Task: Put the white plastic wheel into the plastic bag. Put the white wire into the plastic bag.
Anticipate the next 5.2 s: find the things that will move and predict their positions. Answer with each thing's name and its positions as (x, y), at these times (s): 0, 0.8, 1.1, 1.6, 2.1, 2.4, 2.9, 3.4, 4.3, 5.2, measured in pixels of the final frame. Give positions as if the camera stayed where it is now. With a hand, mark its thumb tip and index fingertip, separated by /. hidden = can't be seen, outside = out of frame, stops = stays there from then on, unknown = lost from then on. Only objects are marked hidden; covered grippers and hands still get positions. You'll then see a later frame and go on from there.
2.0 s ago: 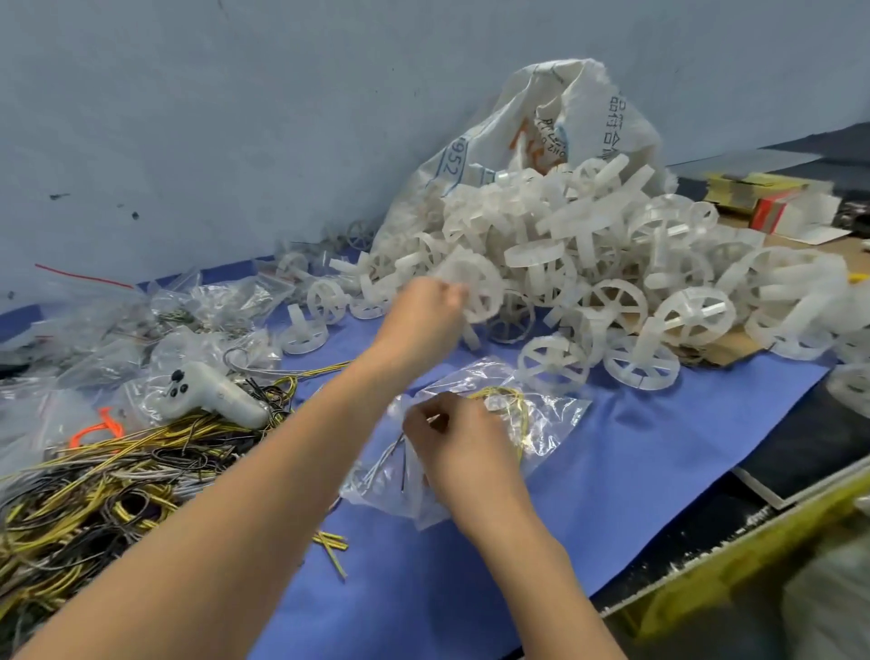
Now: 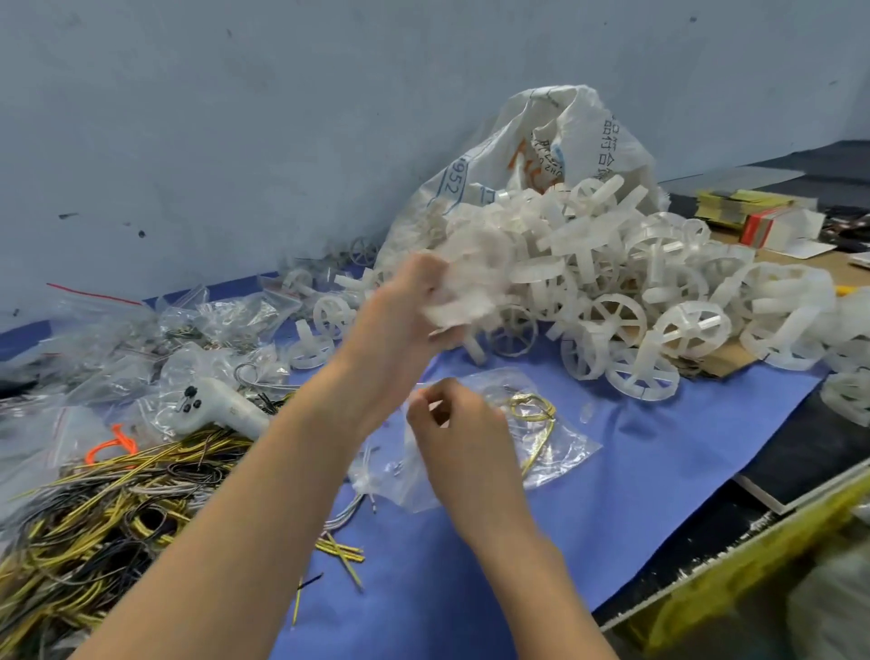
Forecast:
clear plastic zip bag: (517, 438) (474, 444) (461, 438) (488, 437) (439, 403) (441, 406) (436, 419) (427, 419) (407, 434) (377, 424)
white plastic wheel: (469, 279) (363, 448) (408, 420) (454, 400) (465, 398) hidden hidden hidden hidden hidden
small clear bag of parts: hidden hidden hidden hidden hidden hidden (31, 439) (44, 396) (310, 405) (384, 444)
left hand: (454, 269)/(485, 282) (347, 441)/(365, 441) (378, 483)/(404, 477) (420, 456)/(437, 474) (405, 487)/(410, 423) (404, 497)/(382, 524) (41, 393)/(38, 401) (26, 382)/(35, 399) (283, 410)/(320, 398) (323, 457)/(373, 444)
right hand: (415, 394)/(414, 417) (362, 403)/(365, 421) (322, 425)/(332, 430) (370, 405)/(377, 412) (340, 427)/(340, 432) (371, 413)/(375, 427) (366, 421)/(377, 444) (372, 397)/(372, 422) (374, 373)/(372, 400) (394, 354)/(389, 362)

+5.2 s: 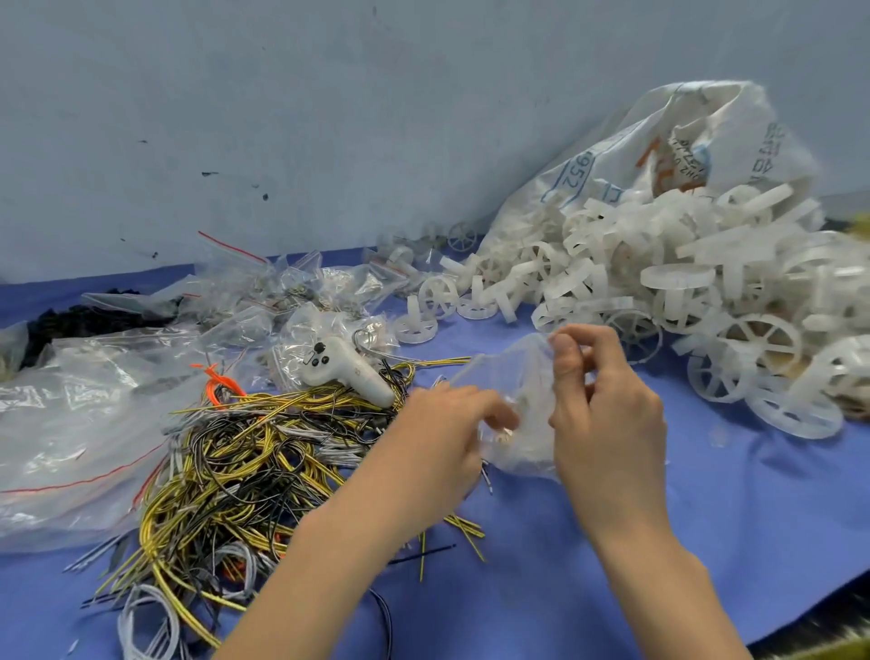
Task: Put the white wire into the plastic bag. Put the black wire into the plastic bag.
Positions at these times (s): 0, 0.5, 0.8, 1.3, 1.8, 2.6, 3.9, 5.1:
clear plastic zip bag: (527, 408) (525, 379) (384, 379) (127, 455) (113, 472) (170, 489) (192, 536) (149, 545)
white plastic wheel: hidden (528, 422) (364, 438) (112, 525) (172, 532) (219, 554) (222, 620) (185, 645)
small clear bag of parts: (523, 429) (432, 425) (351, 422) (116, 413) (115, 487) (184, 505) (183, 554) (149, 545)
left hand: (461, 430)/(511, 427) (472, 330)/(472, 323) (397, 179)/(359, 207) outside outside outside (111, 421)/(138, 403) outside
right hand: (566, 341)/(551, 348) (558, 229)/(535, 247) (516, 231)/(505, 206) (233, 231)/(213, 262) (189, 277)/(153, 307) (259, 312)/(213, 339) (228, 308)/(186, 355) (270, 325)/(263, 333)

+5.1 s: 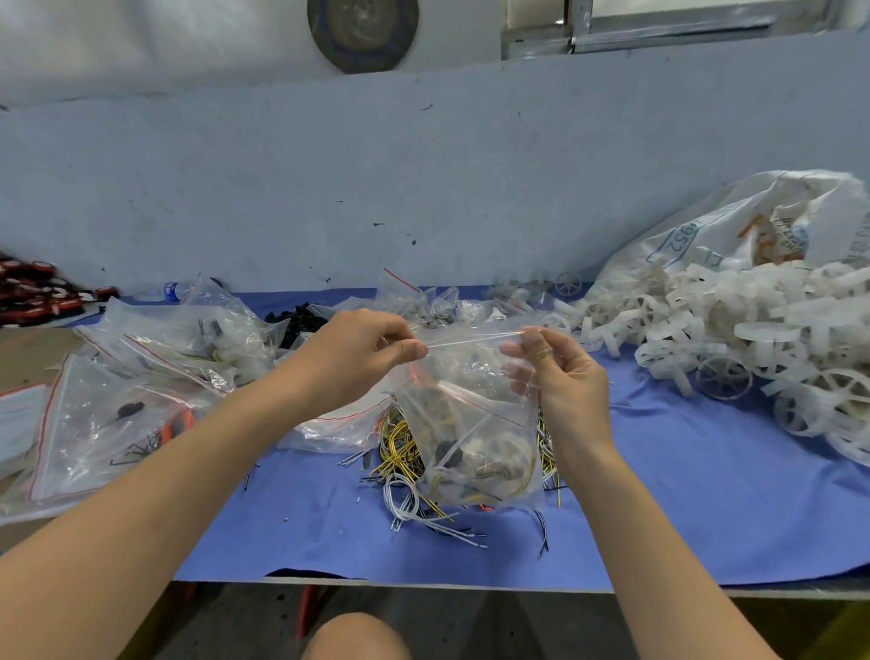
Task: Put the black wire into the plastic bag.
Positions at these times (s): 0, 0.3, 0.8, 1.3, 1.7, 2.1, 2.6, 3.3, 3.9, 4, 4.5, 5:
clear plastic zip bag: (473, 419) (470, 419) (477, 430) (478, 427) (476, 428) (493, 430) (508, 418) (477, 438) (474, 434) (468, 432) (448, 418) (445, 420)
white plastic wheel: (489, 463) (489, 460) (498, 460) (503, 460) (501, 461) (508, 462) (518, 459) (495, 470) (494, 473) (489, 473) (459, 469) (458, 466)
small clear bag of parts: (473, 419) (474, 422) (479, 430) (484, 431) (482, 432) (499, 430) (513, 423) (490, 435) (490, 438) (481, 436) (458, 426) (453, 424)
black coiled wire: (449, 453) (451, 451) (468, 456) (475, 459) (472, 462) (492, 465) (508, 458) (467, 455) (456, 460) (450, 461) (420, 453) (420, 446)
left hand: (428, 344)/(421, 357) (422, 345)/(416, 357) (506, 337)/(495, 325) (512, 331)/(504, 343) (524, 333)/(508, 346) (503, 354)/(489, 366) (454, 371)/(440, 383) (432, 346)/(432, 352) (417, 349)/(422, 353) (404, 350)/(407, 355) (375, 336)/(378, 341) (404, 353)/(403, 368)
right hand: (530, 330)/(519, 334) (523, 329)/(517, 339) (523, 330)/(519, 341) (522, 332)/(516, 342) (517, 331)/(506, 343) (539, 337)/(530, 340) (565, 339)/(559, 337) (443, 344)/(440, 350) (456, 354)/(455, 362) (470, 357)/(470, 366) (501, 358)/(512, 365) (479, 332)/(506, 348)

